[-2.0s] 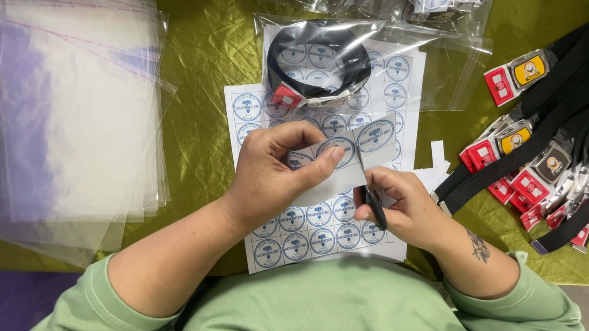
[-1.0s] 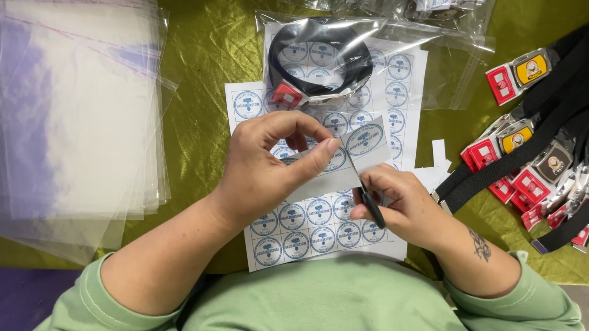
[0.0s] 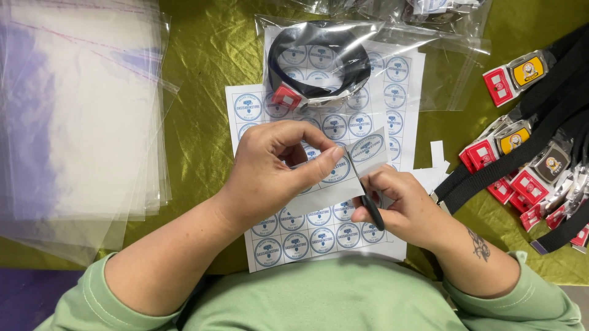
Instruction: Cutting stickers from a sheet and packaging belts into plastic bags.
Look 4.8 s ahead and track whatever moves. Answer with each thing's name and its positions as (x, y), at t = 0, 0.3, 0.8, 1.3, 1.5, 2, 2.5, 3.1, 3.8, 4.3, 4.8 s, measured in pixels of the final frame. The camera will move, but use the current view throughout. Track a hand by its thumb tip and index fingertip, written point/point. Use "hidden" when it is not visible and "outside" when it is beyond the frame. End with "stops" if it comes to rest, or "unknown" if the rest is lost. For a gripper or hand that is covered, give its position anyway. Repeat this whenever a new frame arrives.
black-handled scissors: (364, 190) (364, 190) (365, 193) (366, 192) (366, 193) (365, 193) (365, 193) (367, 195) (391, 161) (409, 159) (373, 190)
strip of blue logo stickers: (327, 179) (325, 179) (320, 188) (321, 193) (319, 192) (320, 190) (319, 189) (321, 192) (313, 177) (314, 191) (314, 191)
single blue logo sticker: (367, 148) (366, 147) (363, 145) (361, 140) (363, 144) (360, 145) (363, 146) (368, 157) (333, 131) (346, 164) (314, 128)
blank white paper offcut: hidden hidden hidden hidden hidden hidden hidden hidden (372, 134) (378, 165) (351, 107)
left hand: (340, 154)/(330, 158) (340, 152)/(330, 159) (340, 156)/(330, 163) (340, 153)/(329, 160) (339, 155)/(327, 164) (339, 157)/(330, 166) (339, 158)/(333, 166) (342, 161)/(341, 129) (335, 145)/(317, 136) (356, 169)/(353, 168) (326, 136)/(301, 143)
right hand: (354, 217)/(383, 204) (353, 215)/(379, 203) (355, 219)/(375, 204) (356, 219)/(376, 206) (355, 220)/(375, 205) (354, 219)/(371, 204) (354, 215)/(376, 201) (350, 215)/(376, 211) (371, 179)/(378, 181) (379, 175)/(388, 180) (372, 233)/(355, 199)

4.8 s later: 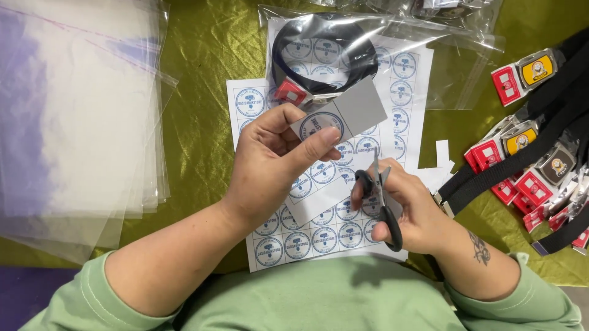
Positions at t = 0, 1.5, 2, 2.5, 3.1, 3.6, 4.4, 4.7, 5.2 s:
black-handled scissors: (379, 191) (374, 195) (372, 190) (370, 186) (365, 185) (366, 188) (368, 188) (398, 179) (356, 178)
single blue logo sticker: (321, 128) (344, 155) (342, 153) (341, 152) (335, 155) (340, 165) (340, 164) (334, 162) (313, 144)
blank white paper offcut: (361, 106) (381, 142) (380, 139) (379, 137) (371, 140) (377, 150) (378, 155) (367, 162) hidden
left hand: (333, 136)/(307, 143) (354, 162)/(334, 167) (354, 161)/(329, 165) (351, 160)/(329, 164) (345, 153)/(334, 154) (352, 161)/(342, 163) (350, 160)/(342, 162) (350, 164)/(339, 165) (317, 152)/(324, 140)
right hand: (378, 236)/(359, 200) (373, 227)/(358, 208) (367, 222)/(358, 208) (363, 217)/(360, 207) (357, 219)/(361, 208) (356, 218)/(361, 209) (353, 211)/(364, 207) (371, 204)/(377, 188) (367, 204)/(377, 176)

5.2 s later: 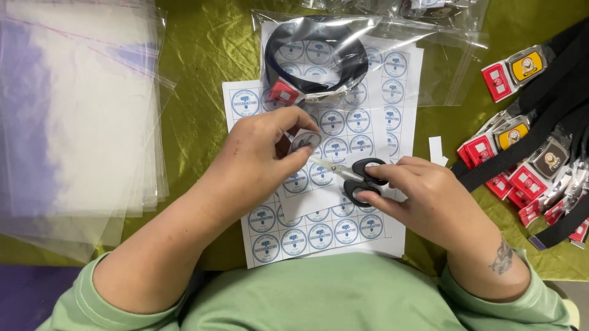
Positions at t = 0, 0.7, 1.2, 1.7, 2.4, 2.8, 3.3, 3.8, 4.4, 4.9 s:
black-handled scissors: (350, 175) (336, 182) stops
single blue logo sticker: (306, 142) (345, 163) (393, 160) (447, 72) (403, 102) (384, 120) (356, 123) (346, 129) (334, 130) (332, 131)
coiled black belt in clear plastic bag: (316, 61) (316, 61) (316, 61) (316, 61) (334, 84) (336, 81) (340, 84) (340, 88) stops
left hand: (309, 149)/(316, 138) (325, 163)/(352, 126) (348, 176)/(356, 126) (294, 110)/(274, 44) (305, 127)/(307, 69) (303, 119)/(306, 72) (312, 129)/(308, 76) (314, 130)/(310, 78) stops
right hand: (361, 201)/(371, 172) (360, 177)/(365, 173) (405, 161)/(408, 155) (461, 73)/(461, 67) (416, 106)/(417, 92) (400, 123)/(397, 115) (377, 125)/(366, 120) (368, 131)/(363, 121) (369, 139)/(357, 130) (366, 143)/(353, 135)

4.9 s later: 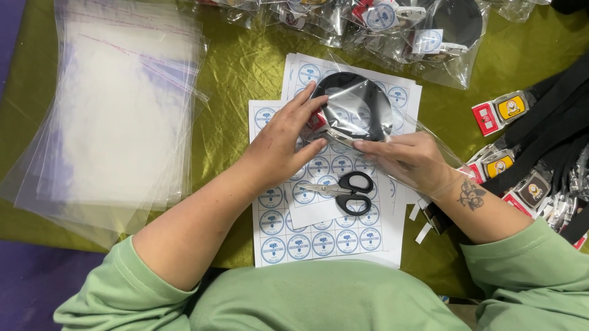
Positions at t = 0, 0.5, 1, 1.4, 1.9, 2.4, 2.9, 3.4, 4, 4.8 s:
coiled black belt in clear plastic bag: (351, 109) (352, 108) (338, 113) (330, 129) (323, 146) (336, 136) (342, 133) (344, 141) (344, 151) (339, 149)
left hand: (325, 143)/(326, 101) (323, 142)/(324, 102) (331, 140)/(304, 128) (314, 108)/(304, 102) (302, 96)/(296, 105) (304, 97)/(308, 85) (303, 100)/(306, 101) (309, 116)/(308, 113) (295, 118)/(287, 135) (296, 110)/(292, 120)
right hand: (371, 158)/(361, 150) (415, 153)/(401, 138) (439, 170)/(437, 161) (394, 130)/(387, 125) (374, 121)/(370, 122) (416, 118)/(412, 116) (422, 122)/(420, 121) (434, 129)/(433, 126) (439, 135)/(484, 110) (359, 179)/(387, 133)

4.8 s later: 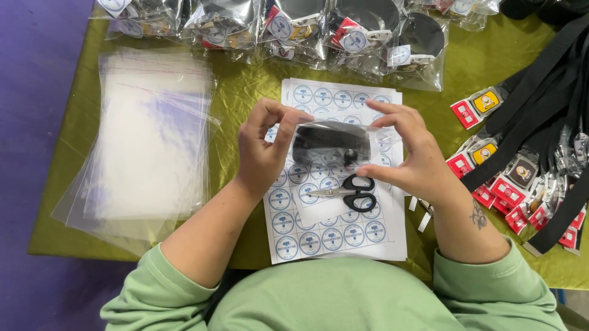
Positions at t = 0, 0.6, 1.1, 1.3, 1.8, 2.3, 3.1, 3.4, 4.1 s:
coiled black belt in clear plastic bag: (332, 144) (341, 115) (320, 123) (324, 127) (323, 131) (444, 31) (436, 19) (434, 22) (428, 18)
left hand: (293, 115)/(291, 124) (295, 115)/(320, 100) (285, 101)/(310, 112) (289, 101)/(316, 112) (301, 104)/(314, 115) (285, 104)/(308, 104) (283, 106)/(309, 108) stops
right hand: (354, 170)/(372, 128) (379, 118)/(375, 121) (385, 119)/(353, 128) (371, 126)/(350, 125) (350, 141)/(340, 133) (474, 45)/(465, 47) (457, 29)/(458, 38) (458, 31)/(461, 39) outside

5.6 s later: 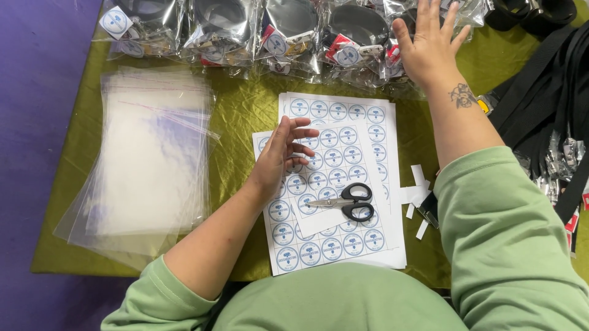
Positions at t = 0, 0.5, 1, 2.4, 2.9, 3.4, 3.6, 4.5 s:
coiled black belt in clear plastic bag: (410, 39) (425, 39) stops
black belt with silver picture buckle: hidden hidden hidden (541, 120) (403, 150) (377, 136) (372, 129) (374, 144)
left hand: (283, 120)/(310, 124) (283, 117)/(312, 121) (288, 120)/(310, 120) (298, 121)/(314, 121) (341, 167)/(342, 154) (302, 133)/(304, 129) (285, 119)/(288, 118) (305, 131)/(305, 129)

